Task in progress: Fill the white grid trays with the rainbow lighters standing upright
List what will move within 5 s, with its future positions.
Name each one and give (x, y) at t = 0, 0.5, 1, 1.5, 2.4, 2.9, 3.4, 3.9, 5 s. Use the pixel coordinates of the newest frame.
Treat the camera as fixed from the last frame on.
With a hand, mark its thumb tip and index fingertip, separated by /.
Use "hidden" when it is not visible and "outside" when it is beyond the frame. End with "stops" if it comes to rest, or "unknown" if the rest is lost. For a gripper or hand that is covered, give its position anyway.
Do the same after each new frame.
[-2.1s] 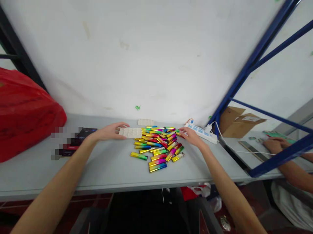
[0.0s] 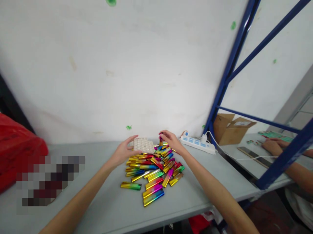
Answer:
white grid tray: (144, 146) (144, 152) (145, 152) (147, 153) (155, 160) (156, 160) (153, 155) (149, 152) (147, 155)
magenta and gold lighter: (161, 139) (161, 146) (160, 149) (155, 145) (154, 146) (154, 146) (148, 143) (142, 141) (141, 145)
red and gold lighter: hidden hidden hidden hidden hidden hidden hidden (178, 151) (164, 143)
left hand: (143, 152)/(139, 136) (142, 161)/(139, 141) (143, 161)/(139, 146) (145, 162)/(140, 146) (155, 169)/(152, 151) (155, 166)/(153, 150) (152, 158)/(149, 147) (148, 154)/(143, 144) (144, 161)/(143, 147)
right hand: (161, 136)/(160, 136) (161, 140)/(159, 146) (156, 145)/(159, 154) (155, 146)/(152, 148) (154, 145)/(156, 150) (154, 143)/(155, 149) (159, 142)/(156, 144) (175, 148)/(177, 147) (164, 143)/(163, 141)

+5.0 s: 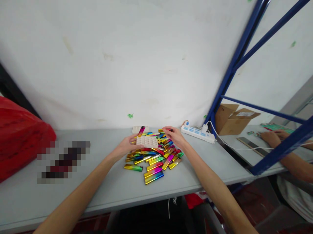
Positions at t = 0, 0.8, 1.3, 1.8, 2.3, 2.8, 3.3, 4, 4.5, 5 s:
white grid tray: (147, 142) (147, 142) (147, 141) (149, 142) (150, 145) (149, 146) (147, 146) (153, 145) stops
magenta and gold lighter: (141, 132) (141, 132) (142, 132) (142, 132) (147, 135) stops
red and gold lighter: (164, 131) (163, 134) (164, 135) (160, 134) (153, 137) (150, 138) (146, 138) stops
green and gold lighter: hidden hidden hidden hidden hidden hidden hidden (172, 135) (165, 129) (163, 133)
left hand: (144, 147)/(144, 134) (145, 147)/(144, 134) (146, 147)/(144, 135) (147, 148)/(144, 136) (150, 152)/(147, 137) (151, 154)/(149, 140) (150, 154)/(148, 140) stops
right hand: (163, 131)/(163, 130) (162, 129)/(160, 132) (158, 133)/(163, 140) (157, 132)/(157, 138) (152, 138)/(151, 139) (148, 140)/(148, 141) (145, 141)/(148, 140) (175, 138)/(174, 137) (166, 130)/(167, 129) (163, 130)/(162, 130)

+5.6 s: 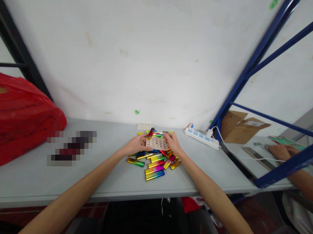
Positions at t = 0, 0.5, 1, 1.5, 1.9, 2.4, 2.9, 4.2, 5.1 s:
green and gold lighter: (167, 135) (165, 134) (163, 135) (156, 137) (153, 137) (151, 137) (150, 137) (147, 134) (146, 133)
pink and gold lighter: hidden hidden hidden hidden hidden hidden (170, 138) (176, 132) (170, 134)
right hand: (163, 133)/(166, 140) (160, 133)/(161, 138) (157, 134)/(161, 140) (150, 139)/(151, 139) (159, 133)/(158, 136) (156, 136)/(154, 137) (169, 136)/(166, 134) (172, 128)/(172, 130) (170, 127)/(170, 137)

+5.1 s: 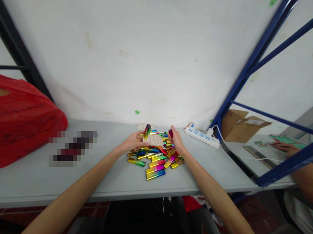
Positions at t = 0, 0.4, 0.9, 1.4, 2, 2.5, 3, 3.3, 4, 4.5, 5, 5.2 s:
pink and gold lighter: (171, 134) (168, 136) (163, 136) (157, 136) (151, 137) stops
silver and gold lighter: hidden hidden hidden hidden hidden hidden hidden (170, 137) (170, 133) (165, 133) (167, 134) (168, 134)
right hand: (170, 126)/(170, 137) (168, 129)/(169, 139) (158, 134)/(159, 137) (154, 136)/(153, 136) (152, 136)/(154, 138) (148, 139)/(150, 140) (167, 133)/(167, 135) (169, 138)/(170, 136) (169, 131)/(168, 131) (164, 133)/(162, 133) (166, 130)/(165, 136) (167, 129)/(165, 134)

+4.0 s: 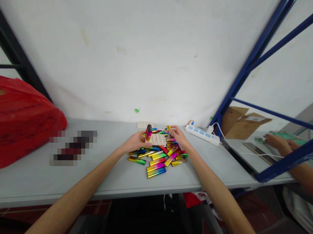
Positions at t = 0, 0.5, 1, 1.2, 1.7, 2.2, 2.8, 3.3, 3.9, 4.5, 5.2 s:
silver and gold lighter: (170, 131) (165, 131) (167, 132) (168, 132) (169, 134) (162, 133) (154, 137) (149, 138) (148, 138) (146, 139) (144, 138)
left hand: (153, 145)/(148, 133) (153, 145)/(149, 134) (152, 145)/(149, 133) (153, 145)/(149, 134) (152, 145)/(149, 134) (153, 146)/(149, 134) (152, 148)/(150, 136) (151, 147)/(150, 136) (152, 149)/(151, 137) (151, 149)/(147, 140) (148, 148)/(145, 140)
right hand: (169, 129)/(169, 129) (164, 131)/(162, 131) (166, 128)/(165, 134) (167, 127)/(165, 132) (169, 128)/(171, 137) (162, 131)/(160, 135) (153, 138)/(154, 141) (146, 141)/(149, 140) (163, 130)/(161, 134) (171, 133)/(170, 129) (174, 126)/(172, 125)

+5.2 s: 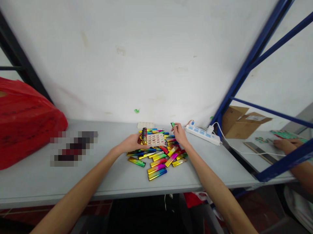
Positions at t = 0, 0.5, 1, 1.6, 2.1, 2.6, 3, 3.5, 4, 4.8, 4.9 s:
green and gold lighter: (174, 127) (170, 131) (171, 132) (163, 130) (156, 132) (152, 132) stops
right hand: (174, 126)/(172, 125) (166, 129)/(169, 135) (166, 129)/(169, 136) (159, 131)/(160, 134) (154, 134)/(154, 134) (151, 135)/(153, 138) (164, 130)/(161, 127) (164, 135)/(163, 133) (171, 125)/(170, 125) (161, 130)/(164, 136) (159, 131)/(164, 138)

